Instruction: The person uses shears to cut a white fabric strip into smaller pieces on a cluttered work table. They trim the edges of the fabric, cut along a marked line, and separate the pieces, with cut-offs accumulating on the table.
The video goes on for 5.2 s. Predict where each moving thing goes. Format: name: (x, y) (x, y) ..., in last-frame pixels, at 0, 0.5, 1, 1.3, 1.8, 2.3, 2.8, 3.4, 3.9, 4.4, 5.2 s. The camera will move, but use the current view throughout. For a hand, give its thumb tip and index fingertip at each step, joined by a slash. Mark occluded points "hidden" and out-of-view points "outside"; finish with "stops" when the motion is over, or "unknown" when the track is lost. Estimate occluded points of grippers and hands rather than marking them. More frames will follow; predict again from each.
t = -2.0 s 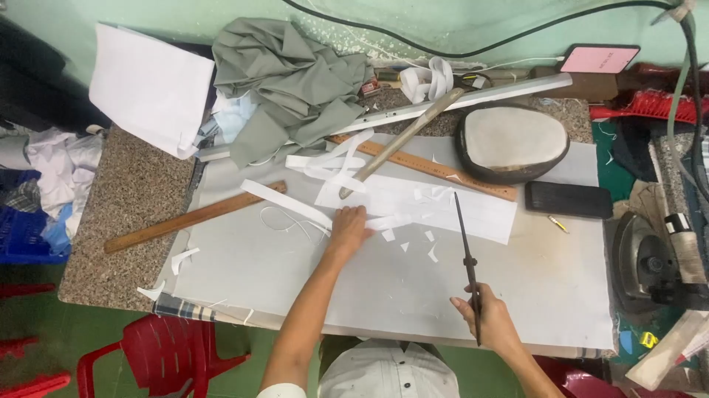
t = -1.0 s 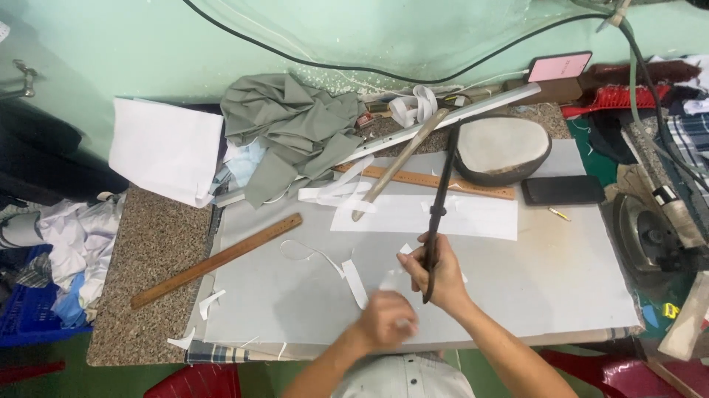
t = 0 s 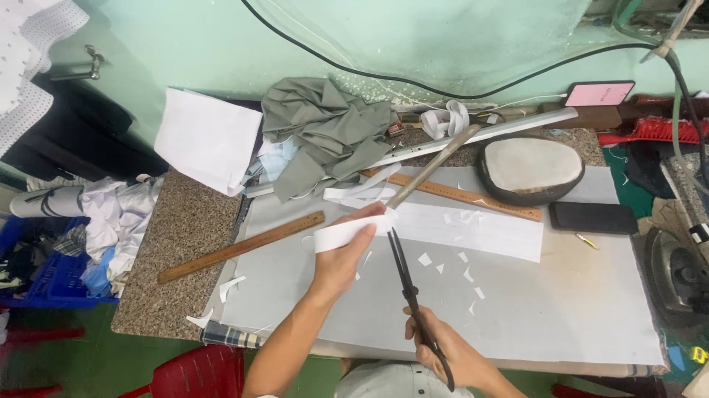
white fabric strip: (349, 232) (356, 247) (357, 246) (358, 250) (366, 253) (366, 250) (365, 252) stops
left hand: (373, 226)/(378, 212) (378, 241)/(377, 239) (373, 242)/(372, 243) (375, 248)/(371, 252) (385, 249)/(385, 249) (385, 247)/(384, 248) (385, 247)/(383, 247) (385, 250)/(383, 252) (384, 251)/(380, 255) (384, 251)/(377, 258) (385, 252)/(374, 263)
right hand: (416, 342)/(401, 315) (417, 345)/(405, 327) (415, 344)/(407, 333) (410, 343)/(413, 337) (400, 347)/(403, 311) (401, 339)/(408, 317) (402, 338)/(409, 318) (404, 339)/(411, 322) (406, 341)/(412, 322) (408, 340)/(415, 323) (413, 341)/(421, 325)

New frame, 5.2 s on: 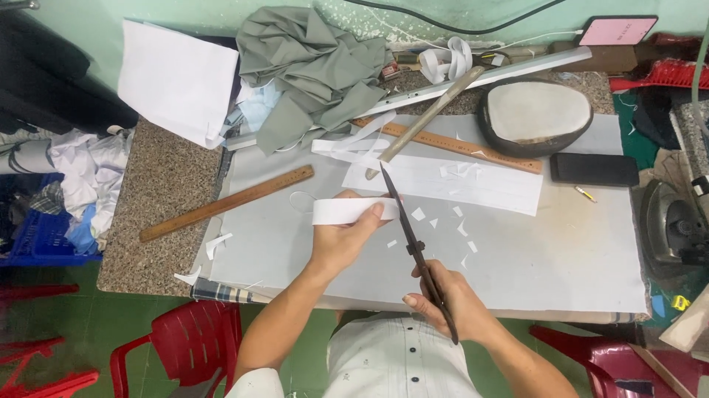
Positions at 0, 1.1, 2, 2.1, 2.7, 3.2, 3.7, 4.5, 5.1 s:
large black shears: (417, 249) (420, 254) (421, 258) (421, 259) (423, 260) (421, 262) (421, 263) (420, 266) (453, 224)
white fabric strip: (352, 210) (350, 210) (350, 209) (350, 210) (350, 206) (348, 202) (347, 202) (347, 203) (384, 235)
left hand: (378, 207)/(367, 219) (379, 210)/(352, 226) (379, 215)/(369, 224) (379, 216)/(369, 225) (377, 216)/(361, 228) (376, 216)/(366, 228) (373, 218)/(364, 227) (371, 224)/(356, 232) (405, 258)/(402, 257)
right hand: (407, 297)/(414, 281) (414, 302)/(419, 287) (418, 304)/(424, 291) (418, 304)/(425, 291) (420, 305)/(427, 294) (419, 304)/(426, 294) (420, 306)/(427, 297) (420, 309)/(428, 299) (420, 277)/(435, 255)

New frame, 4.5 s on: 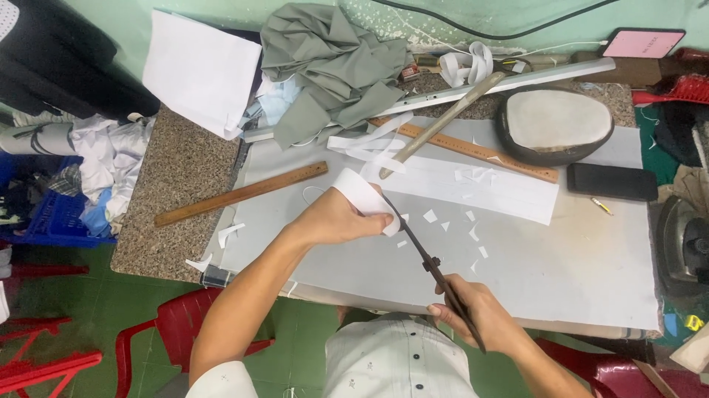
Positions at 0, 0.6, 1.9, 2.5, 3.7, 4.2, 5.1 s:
large black shears: (432, 265) (466, 226) (464, 197) (409, 255) stops
white fabric strip: (366, 197) (397, 233) (418, 242) (379, 185) stops
left hand: (387, 220)/(373, 226) (417, 257)/(414, 256) (419, 255)/(413, 261) (376, 196)/(373, 212) (374, 191)/(375, 208) (372, 196)/(374, 209) (371, 196)/(373, 215)
right hand: (429, 308)/(438, 299) (431, 277)/(447, 256) (437, 263)/(442, 223) (410, 310)/(399, 285) (402, 305)/(401, 287) (401, 308)/(399, 288) (405, 303)/(403, 290)

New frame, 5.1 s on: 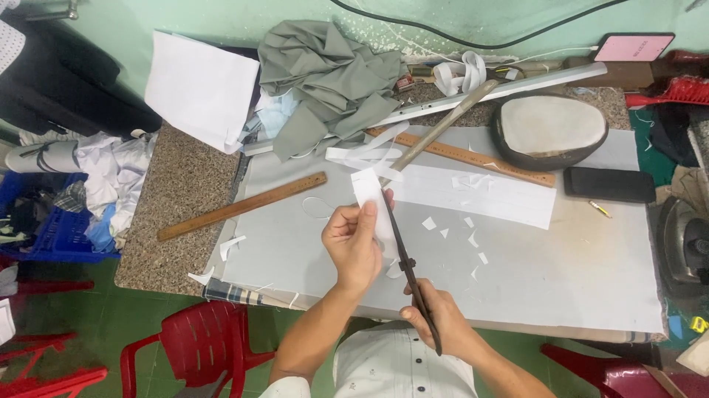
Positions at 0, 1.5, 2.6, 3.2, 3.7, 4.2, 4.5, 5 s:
white fabric strip: (372, 199) (392, 224) (391, 226) (396, 229) stops
left hand: (368, 206)/(370, 225) (388, 222)/(384, 241) stops

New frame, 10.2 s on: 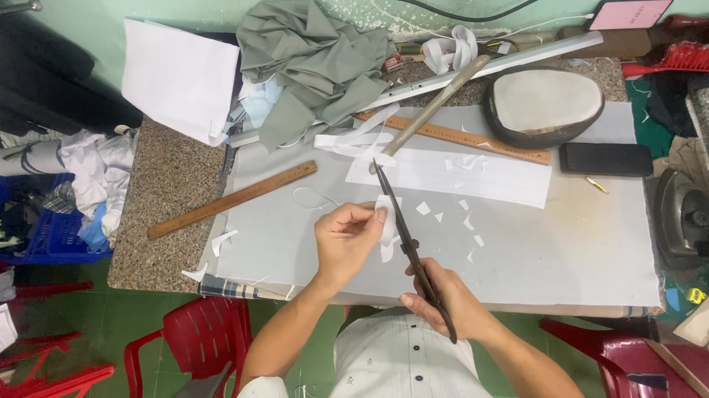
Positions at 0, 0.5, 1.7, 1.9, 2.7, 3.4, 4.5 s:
large black shears: (411, 248) (412, 249) (413, 253) (413, 254) (414, 253) (485, 200) (601, 136)
white fabric strip: (387, 220) (385, 222) (379, 227) (378, 229) (376, 228) (399, 216) (552, 224)
left hand: (381, 213)/(379, 223) (382, 214)/(377, 227) (383, 216)/(376, 228) (382, 216)/(373, 230) (385, 216)/(374, 225) (413, 201)/(414, 199) (488, 253)/(478, 243)
right hand: (402, 296)/(408, 282) (404, 297)/(410, 282) (406, 299)/(413, 285) (407, 300)/(413, 287) (410, 299)/(416, 286) (438, 255)/(450, 228) (567, 193)/(594, 163)

